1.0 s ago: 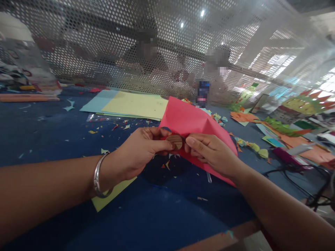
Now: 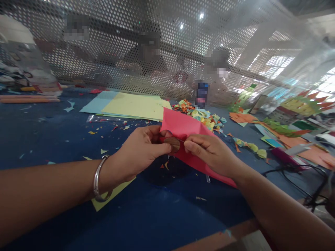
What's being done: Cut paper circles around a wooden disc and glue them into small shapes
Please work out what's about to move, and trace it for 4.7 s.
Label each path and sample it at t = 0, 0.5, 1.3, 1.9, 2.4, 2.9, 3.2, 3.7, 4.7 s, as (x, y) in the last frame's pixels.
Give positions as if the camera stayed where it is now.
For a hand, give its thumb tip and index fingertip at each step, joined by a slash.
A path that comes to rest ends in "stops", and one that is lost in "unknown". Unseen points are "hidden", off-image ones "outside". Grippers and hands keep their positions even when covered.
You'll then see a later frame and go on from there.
red paper sheet: (194, 131) (194, 133) (192, 139) (192, 135) (191, 135) (195, 136) (195, 144) (191, 155) (191, 155)
small snip scissors: (183, 142) (182, 142) (181, 143) (180, 142) (182, 139) (186, 137) (189, 136) (195, 137) (187, 140)
left hand: (178, 150)/(172, 143) (177, 150)/(174, 146) (174, 151)/(173, 139) (174, 150)/(174, 133) (170, 147)/(168, 131) (173, 145)/(164, 122) (175, 148)/(168, 123) (183, 152)/(169, 126) (180, 141)/(177, 146)
right hand: (185, 143)/(191, 155) (184, 144)/(189, 154) (183, 144)/(188, 155) (183, 144)/(188, 154) (184, 142)/(190, 153) (185, 140)/(193, 153) (184, 142)/(191, 152) (180, 146)/(189, 148) (189, 135)/(188, 152)

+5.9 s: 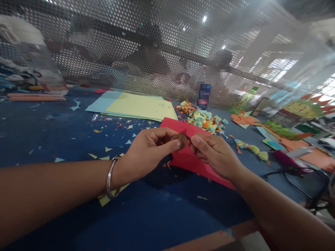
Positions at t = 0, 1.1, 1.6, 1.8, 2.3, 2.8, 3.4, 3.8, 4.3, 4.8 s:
red paper sheet: (192, 153) (192, 153) (192, 153) (192, 153) (192, 153) (192, 153) (192, 153) (192, 152) (185, 135) (149, 93)
wooden disc: (180, 141) (178, 140) (178, 141) (177, 140) (173, 135) (175, 141) (162, 163) stops
small snip scissors: (189, 139) (189, 139) (188, 139) (188, 137) (190, 134) (187, 136) (189, 134) (188, 135) (195, 128) (180, 145)
left hand: (184, 142)/(182, 146) (184, 143)/(182, 147) (183, 144)/(182, 147) (184, 144)/(180, 147) (180, 136)/(175, 141) (182, 143)/(178, 148) (165, 138)/(165, 132) (167, 142)/(165, 115) (157, 113)/(161, 106) (123, 90)/(123, 79)
right hand: (193, 138)/(196, 156) (192, 138)/(200, 156) (192, 139)/(199, 156) (192, 137)/(199, 154) (194, 133)/(195, 150) (191, 138)/(193, 153) (193, 136)/(196, 150) (190, 137)/(194, 150) (198, 132)/(196, 143) (180, 149)/(189, 156)

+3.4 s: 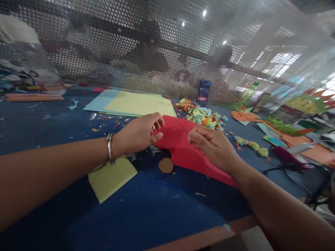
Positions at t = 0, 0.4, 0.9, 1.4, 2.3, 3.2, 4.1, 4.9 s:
red paper sheet: (191, 149) (189, 149) (183, 132) (147, 90) (147, 114) stops
wooden disc: (166, 165) (166, 165) (166, 165) (166, 165) (166, 165) (166, 165) (140, 157) (139, 159)
small snip scissors: (186, 131) (185, 132) (192, 125) (177, 143) (179, 154) (179, 156) (177, 157) (175, 157)
left hand: (163, 136)/(163, 130) (165, 140)/(163, 113) (155, 111)/(159, 103) (120, 88)/(120, 77) unknown
right hand: (189, 133)/(193, 147) (187, 134)/(192, 147) (194, 129)/(194, 140) (178, 146)/(187, 153) (177, 157)/(183, 156) (176, 161)/(181, 159) (177, 162)/(183, 161) (176, 159)/(179, 155)

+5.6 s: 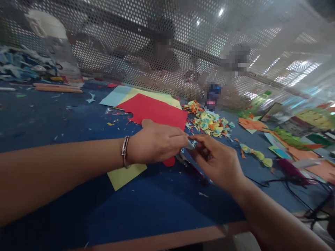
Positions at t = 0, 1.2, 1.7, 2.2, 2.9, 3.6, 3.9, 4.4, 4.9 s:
light blue paper circle: (189, 145) (184, 136) (184, 136) (183, 137) (185, 137) (183, 140) stops
right hand: (193, 151)/(190, 141) (188, 144)/(191, 148) (186, 146)/(192, 146) (186, 144)/(192, 146) (185, 146)/(187, 149) (187, 148)/(188, 152) stops

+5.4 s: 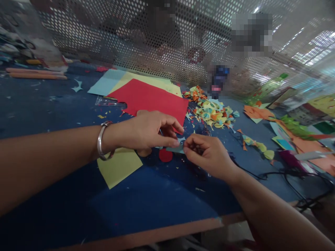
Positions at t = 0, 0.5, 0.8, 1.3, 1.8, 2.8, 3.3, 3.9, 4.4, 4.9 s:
light blue paper circle: (177, 148) (179, 133) (180, 137) (184, 138) (182, 136) (182, 138) (183, 136) (181, 143) (180, 140) (178, 142)
left hand: (180, 143)/(182, 133) (181, 137)/(179, 137) (184, 137)/(178, 139) (187, 141)/(185, 139) (188, 138)/(183, 140) (186, 146)/(182, 143) (182, 142)/(181, 144) (177, 146)/(176, 147) (184, 149)/(179, 152) (177, 149)/(174, 154)
right hand: (186, 150)/(187, 155) (191, 145)/(187, 140) (187, 147)/(182, 145) (187, 148)/(186, 151) (187, 144)/(188, 146) (185, 140)/(187, 143) (183, 139)/(186, 141) (183, 142)/(184, 145) (185, 141)/(188, 144) (183, 142)/(185, 146)

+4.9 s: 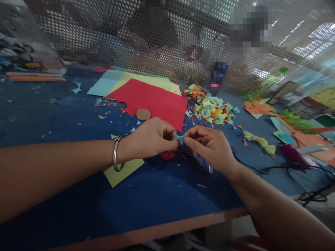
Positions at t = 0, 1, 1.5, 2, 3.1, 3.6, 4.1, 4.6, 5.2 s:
light blue paper circle: (178, 139) (179, 135) (183, 136) (181, 136) (182, 145) (185, 144) hidden hidden hidden
red paper circle: (167, 155) (167, 155) (167, 155) (167, 152) (178, 134) (181, 137) (181, 138) (178, 140) (178, 139)
left hand: (178, 146)/(175, 151) (184, 142)/(180, 141) (187, 141)/(181, 143) (169, 153)/(168, 147) (180, 137)/(181, 138) (184, 144)/(182, 142) (182, 142)/(180, 144) (181, 148)/(178, 147) (177, 145)/(177, 146)

